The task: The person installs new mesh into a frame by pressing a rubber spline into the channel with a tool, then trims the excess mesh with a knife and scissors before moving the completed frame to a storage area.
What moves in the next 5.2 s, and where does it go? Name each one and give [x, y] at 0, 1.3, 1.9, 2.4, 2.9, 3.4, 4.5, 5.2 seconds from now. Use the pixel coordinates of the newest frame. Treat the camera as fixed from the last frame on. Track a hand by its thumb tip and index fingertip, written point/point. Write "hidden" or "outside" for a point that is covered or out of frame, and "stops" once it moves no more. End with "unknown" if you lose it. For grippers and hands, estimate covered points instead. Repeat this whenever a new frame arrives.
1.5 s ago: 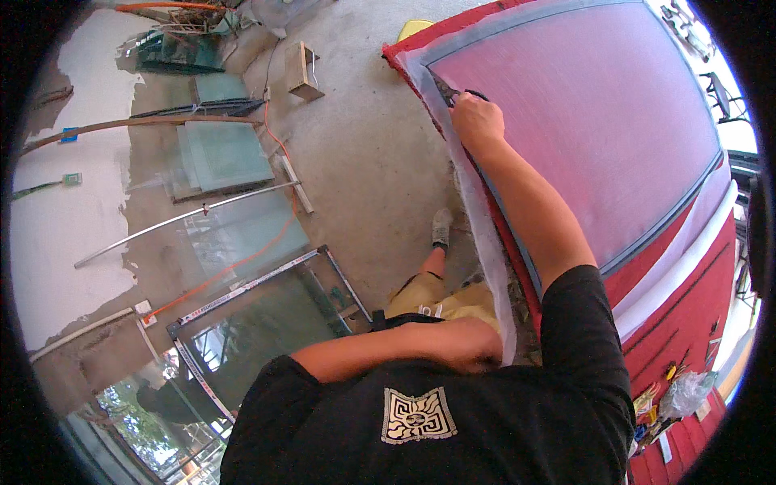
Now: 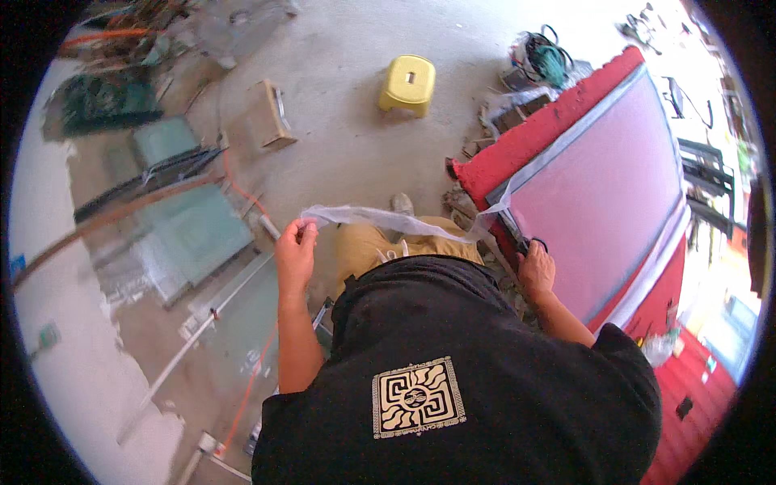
black-handled scissors: [519, 239] [485, 264] [469, 238] [493, 252] [499, 243] [497, 224] [480, 219] [472, 215]
translucent white mesh strip: [394, 221] [466, 189] [487, 180] [479, 199] [477, 202] [476, 203] [476, 187] [476, 189]
left hand: [313, 226]/[314, 225] [392, 114]/[399, 103] [489, 197]/[485, 176] [486, 190]/[481, 183] [481, 187]/[476, 189] [481, 194]/[475, 196] [491, 188]/[476, 176] [488, 191]/[481, 187]
right hand: [521, 256]/[533, 244] [477, 273]/[491, 274] [456, 254]/[466, 261] [481, 266]/[500, 270] [491, 257]/[512, 255] [486, 239]/[509, 238] [458, 225]/[477, 238] [452, 217]/[469, 234]

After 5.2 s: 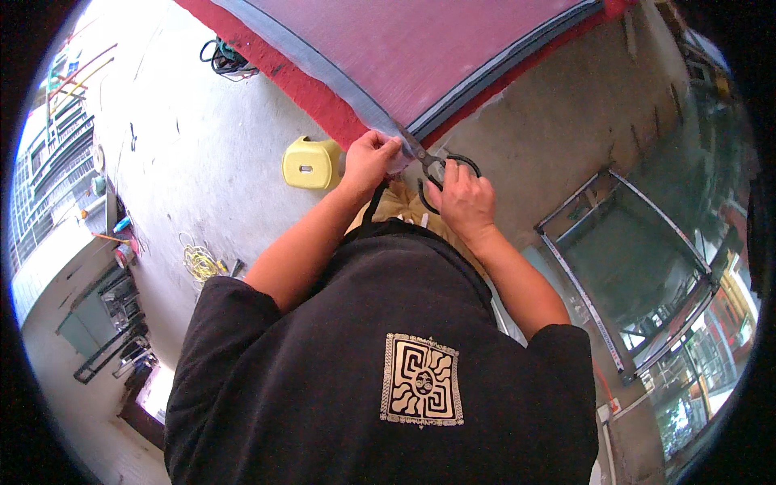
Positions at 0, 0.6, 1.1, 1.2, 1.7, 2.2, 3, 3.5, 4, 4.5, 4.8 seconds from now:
black-handled scissors: [428, 160] [428, 158] [429, 158] [429, 159] [423, 154] [404, 131] [363, 87] [334, 60] [301, 31] [278, 14] [269, 10]
translucent white mesh strip: [398, 154] [402, 155] [400, 153] [401, 154] [398, 156] [379, 141] [363, 132] [351, 122] [336, 102] [323, 90] [316, 86]
left hand: [398, 140]/[395, 147] [400, 136]/[399, 143] [398, 136]/[397, 142] [399, 136]/[398, 143] [398, 138]/[395, 145] [387, 150]/[385, 151] [378, 167]/[373, 166] [376, 177]/[365, 173] [373, 189]/[370, 179] [361, 193]/[364, 189] [349, 199]/[354, 192]
right hand: [431, 186]/[451, 164] [432, 184]/[452, 162] [429, 182]/[450, 161] [431, 183]/[451, 163] [426, 177]/[445, 157] [407, 150]/[425, 129] [369, 109]/[384, 87] [336, 80]/[352, 60] [304, 50]/[320, 33] [280, 30]/[295, 12] [272, 25]/[287, 9]

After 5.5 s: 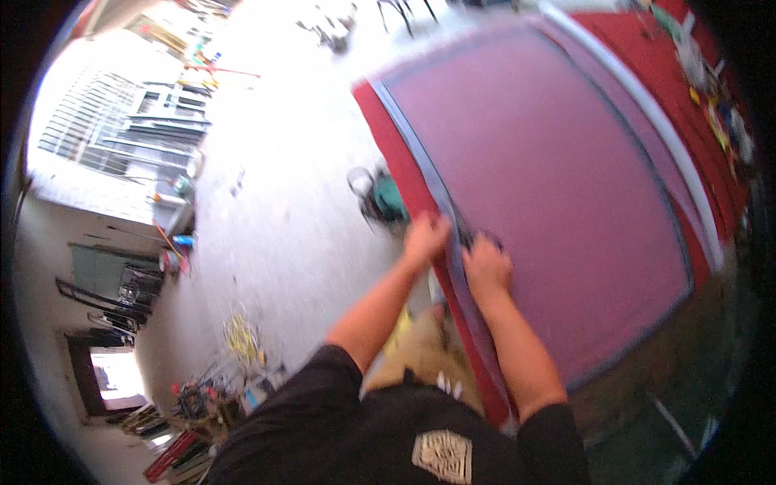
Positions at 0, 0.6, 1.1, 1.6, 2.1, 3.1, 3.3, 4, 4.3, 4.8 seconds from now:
black-handled scissors: [467, 236] [477, 243] [471, 240] [465, 222] [443, 175] [409, 108] [405, 102] [407, 107] [457, 189] [476, 373]
translucent white mesh strip: [461, 285] [467, 279] [462, 289] [461, 282] [441, 238] [424, 195] [422, 194] [402, 214] [385, 220] [386, 216]
left hand: [450, 220]/[439, 223] [463, 232]/[455, 238] [455, 231]/[446, 241] [454, 241]/[445, 248] [443, 250]/[437, 254] [425, 260]/[415, 261] [424, 261]/[414, 262] [409, 252]/[407, 265] [384, 224]/[392, 232] [358, 161]/[366, 167]
right hand: [465, 252]/[483, 239] [476, 262]/[493, 243] [468, 260]/[487, 246] [463, 241]/[481, 227] [440, 190]/[458, 178] [409, 123]/[423, 114] [406, 117]/[420, 109] [408, 119]/[425, 114] [442, 205]/[462, 208] [461, 380]/[477, 378]

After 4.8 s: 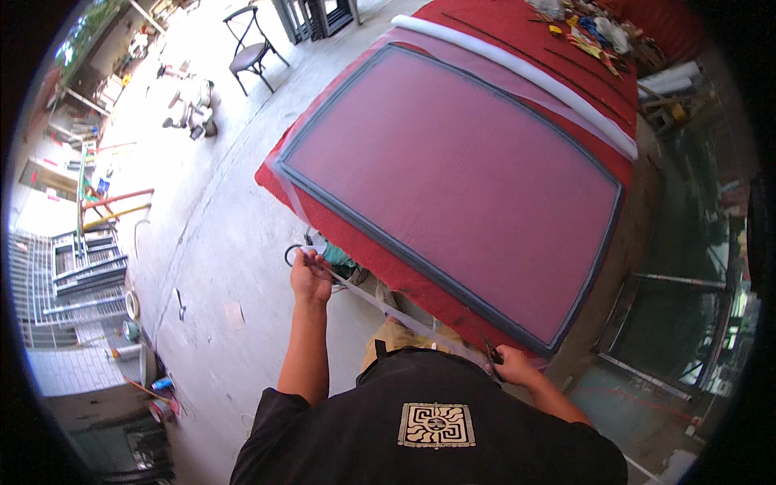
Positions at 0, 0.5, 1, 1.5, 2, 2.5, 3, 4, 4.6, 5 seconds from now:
black-handled scissors: [491, 354] [510, 346] [253, 298] [263, 276] [284, 239] [225, 229] [238, 194] [233, 146] [252, 166] [266, 200]
translucent white mesh strip: [346, 284] [383, 286] [300, 278] [348, 271] [218, 239] [227, 199] [242, 114] [316, 168] stops
left hand: [296, 250]/[307, 252] [352, 265]/[364, 261] [293, 343]/[300, 310] [223, 298]/[233, 297] [181, 259]/[181, 249] [174, 199]/[177, 193] [186, 107]/[190, 100] [166, 58]/[169, 58] [131, 75]/[133, 79] [116, 93]/[119, 98]
right hand: [484, 367]/[494, 357] [491, 379]/[493, 378] [250, 330]/[256, 325] [256, 301]/[261, 293] [273, 256]/[280, 255] [216, 242]/[221, 245] [226, 206]/[230, 211] [223, 147]/[227, 152] [232, 170]/[238, 176] [248, 200]/[250, 204]

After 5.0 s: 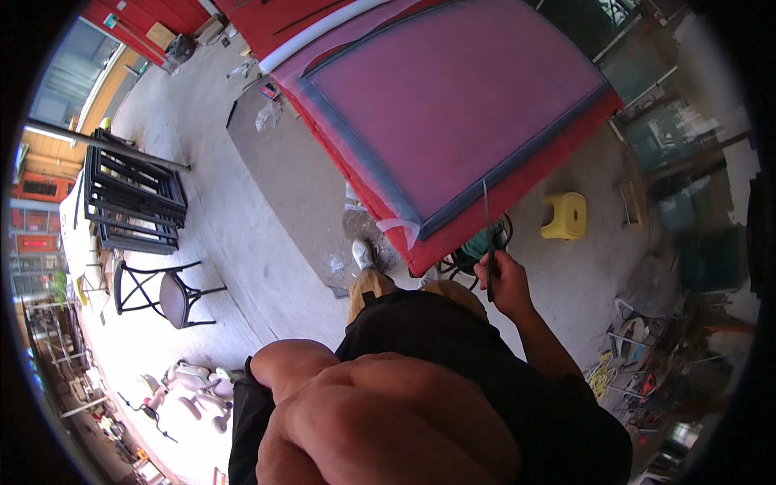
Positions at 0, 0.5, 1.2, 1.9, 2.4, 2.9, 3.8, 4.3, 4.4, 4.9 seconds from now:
black-handled scissors: [489, 238] [476, 248] [480, 260] [461, 254] [456, 253] [439, 248] [437, 248] [423, 224] [419, 217] [399, 192]
translucent white mesh strip: [388, 226] [388, 226] [388, 226] [380, 229] [377, 228] [385, 227] [382, 227] [385, 234] [388, 236] [395, 245]
left hand: outside outside [401, 447]/[468, 434] [415, 230]/[412, 239] [413, 236]/[410, 241] [414, 231]/[413, 237] [414, 232]/[413, 236] [409, 242]/[411, 245] [410, 244]/[411, 247] [408, 256]/[407, 262]
right hand: [477, 267]/[483, 265] [463, 276]/[474, 274] [467, 286]/[478, 282] [465, 279]/[478, 256] [463, 277]/[474, 252] [440, 264]/[457, 245] [439, 265]/[451, 256] [436, 240]/[443, 233] [426, 237]/[438, 226] [405, 209]/[418, 196]

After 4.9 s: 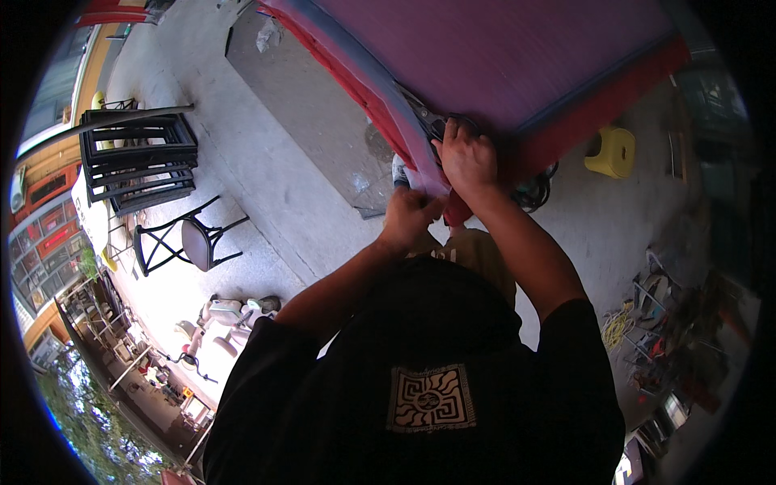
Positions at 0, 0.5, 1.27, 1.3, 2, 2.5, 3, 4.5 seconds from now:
black-handled scissors: [429, 120] [415, 99] [412, 96] [411, 96] [386, 65] [360, 36] [340, 20] outside
translucent white mesh strip: [424, 173] [418, 169] [415, 166] [415, 166] [404, 154] [388, 139] [376, 127] [365, 109]
left hand: [441, 202]/[439, 206] [436, 211]/[438, 212] [437, 212]/[440, 214] [437, 213]/[440, 215] [432, 223]/[432, 227] [425, 233]/[423, 242] [417, 246]/[418, 250] [398, 256]/[406, 254]
right hand: [437, 142]/[454, 126] [421, 121]/[439, 101] [419, 117]/[438, 101] [419, 117]/[437, 99] [392, 86]/[409, 69] [366, 55]/[383, 40] [347, 36]/[364, 21] [320, 11]/[334, 2]

